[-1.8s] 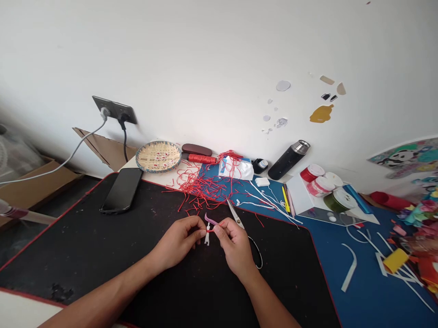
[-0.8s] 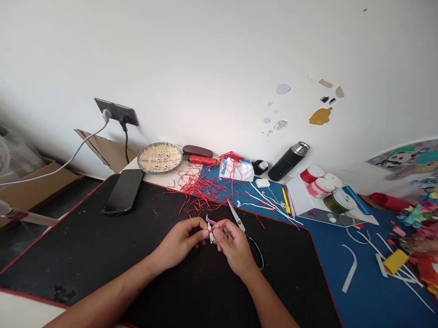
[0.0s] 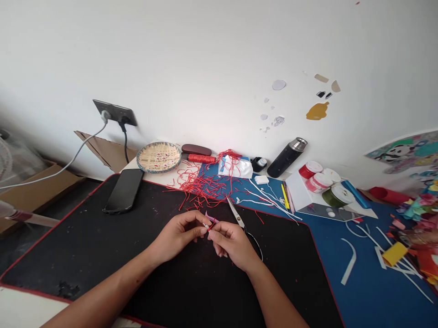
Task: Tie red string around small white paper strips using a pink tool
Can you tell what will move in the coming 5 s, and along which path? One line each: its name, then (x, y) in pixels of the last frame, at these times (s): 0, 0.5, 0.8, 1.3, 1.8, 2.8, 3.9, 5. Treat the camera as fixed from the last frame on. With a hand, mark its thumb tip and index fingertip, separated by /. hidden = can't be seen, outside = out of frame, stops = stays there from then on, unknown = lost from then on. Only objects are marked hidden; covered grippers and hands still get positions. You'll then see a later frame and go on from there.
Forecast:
left hand: (209, 229)/(211, 227) (207, 231)/(211, 235) (208, 232)/(210, 237) (209, 227)/(209, 226) (206, 227)/(208, 234) (208, 225)/(207, 231) (211, 228)/(210, 229) (211, 227)/(205, 231)

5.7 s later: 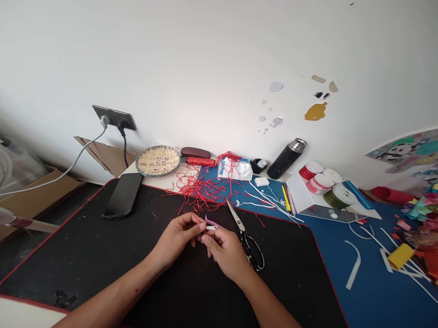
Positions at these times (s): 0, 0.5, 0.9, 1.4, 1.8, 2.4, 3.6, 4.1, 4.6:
left hand: (209, 224)/(204, 229) (207, 222)/(201, 229) (204, 222)/(200, 229) (204, 219)/(201, 226) (206, 227)/(205, 233) (213, 233)/(209, 238) (210, 231)/(207, 235) (210, 234)/(211, 230) (209, 231)/(207, 234)
right hand: (202, 236)/(200, 243) (204, 236)/(205, 250) (205, 237)/(211, 251) (205, 236)/(208, 250) (213, 227)/(211, 232) (215, 226)/(214, 232) (214, 225)/(210, 230) (214, 226)/(211, 238) (212, 227)/(211, 239)

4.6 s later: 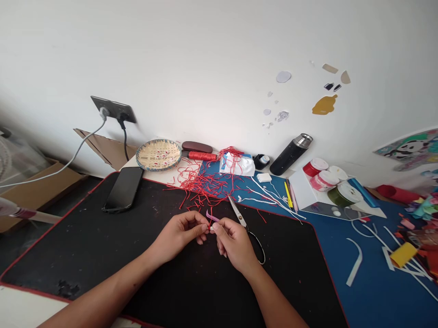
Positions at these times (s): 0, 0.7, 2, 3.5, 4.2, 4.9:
left hand: (211, 226)/(209, 229) (211, 231)/(207, 231) (210, 223)/(205, 227) (209, 218)/(203, 225) stops
right hand: (214, 223)/(212, 234) (210, 227)/(209, 237) (203, 233)/(203, 234) (207, 231)/(205, 241) (203, 233)/(201, 244) (212, 225)/(211, 224)

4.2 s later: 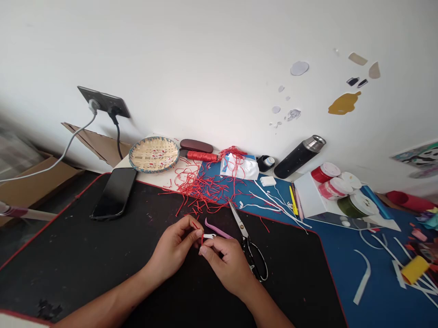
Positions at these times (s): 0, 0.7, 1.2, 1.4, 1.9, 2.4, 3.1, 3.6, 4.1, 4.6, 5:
pink curved tweezers: (220, 231) (211, 229) (212, 229) (211, 229) (213, 231) (214, 231) (212, 229) (213, 232) (217, 243) (219, 247) (216, 248)
small folded white paper strip: (208, 236) (208, 236) (208, 235) (208, 236) (207, 235) (205, 236) (200, 232) (196, 232) (193, 227) (191, 222) (198, 225)
short red string: (203, 238) (203, 240) (206, 234) (206, 232) (205, 233) (202, 233) (197, 226) (194, 226) (192, 221) (190, 216) (197, 219)
left hand: (203, 228)/(200, 237) (206, 231)/(201, 237) (211, 241)/(207, 240) (209, 236)/(208, 237) (208, 235)/(206, 234) (206, 232)/(204, 232) (199, 225)/(199, 226) (195, 223)/(199, 223) (194, 221)/(201, 216) (192, 215)/(198, 208) (197, 217)/(203, 210)
right hand: (201, 247)/(198, 259) (211, 239)/(209, 236) (214, 234)/(211, 236) (212, 235)/(210, 237) (215, 234)/(213, 243) (208, 240)/(209, 249) (213, 233)/(211, 230) (212, 230)/(210, 232) (212, 224)/(212, 230) (207, 226)/(204, 231) (204, 226)/(204, 234)

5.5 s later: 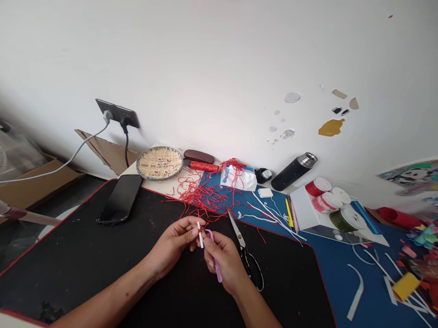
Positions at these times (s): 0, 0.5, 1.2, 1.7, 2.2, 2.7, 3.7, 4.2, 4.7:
pink curved tweezers: (216, 258) (218, 259) (216, 261) (212, 266) (202, 232) (203, 238) (220, 261) (221, 267) (226, 257)
small folded white paper strip: (201, 236) (203, 237) (200, 235) (200, 236) (189, 218) (193, 227) (191, 232) (193, 234) (196, 235)
short red string: (200, 231) (203, 232) (198, 230) (199, 232) hidden hidden (192, 226) (194, 227) (197, 229)
left hand: (201, 228)/(205, 224) (204, 234)/(208, 225) (200, 227)/(201, 229) (200, 230)/(201, 231) (189, 212)/(187, 212) (196, 217)/(194, 220) (194, 224)/(195, 224) (196, 224)/(196, 224) (201, 227)/(200, 229)
right hand: (205, 236)/(202, 246) (206, 238)/(205, 245) (205, 238)/(197, 251) (200, 242)/(190, 259) (205, 236)/(200, 231) (205, 249)/(199, 247) (214, 263)/(210, 262) (213, 269)/(209, 267) (218, 256)/(210, 247)

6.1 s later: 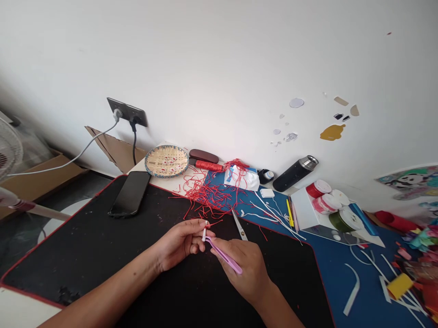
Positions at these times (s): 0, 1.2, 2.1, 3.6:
pink curved tweezers: (224, 255) (225, 256) (226, 244) (220, 252)
small folded white paper strip: (204, 233) (204, 235) (207, 244) (208, 256)
left hand: (208, 224)/(207, 226) (210, 226)/(207, 227) (215, 234)/(211, 238) (217, 253)/(210, 255)
right hand: (215, 249)/(211, 242) (215, 253)/(210, 248) (217, 245)/(214, 252) (214, 252)/(216, 261)

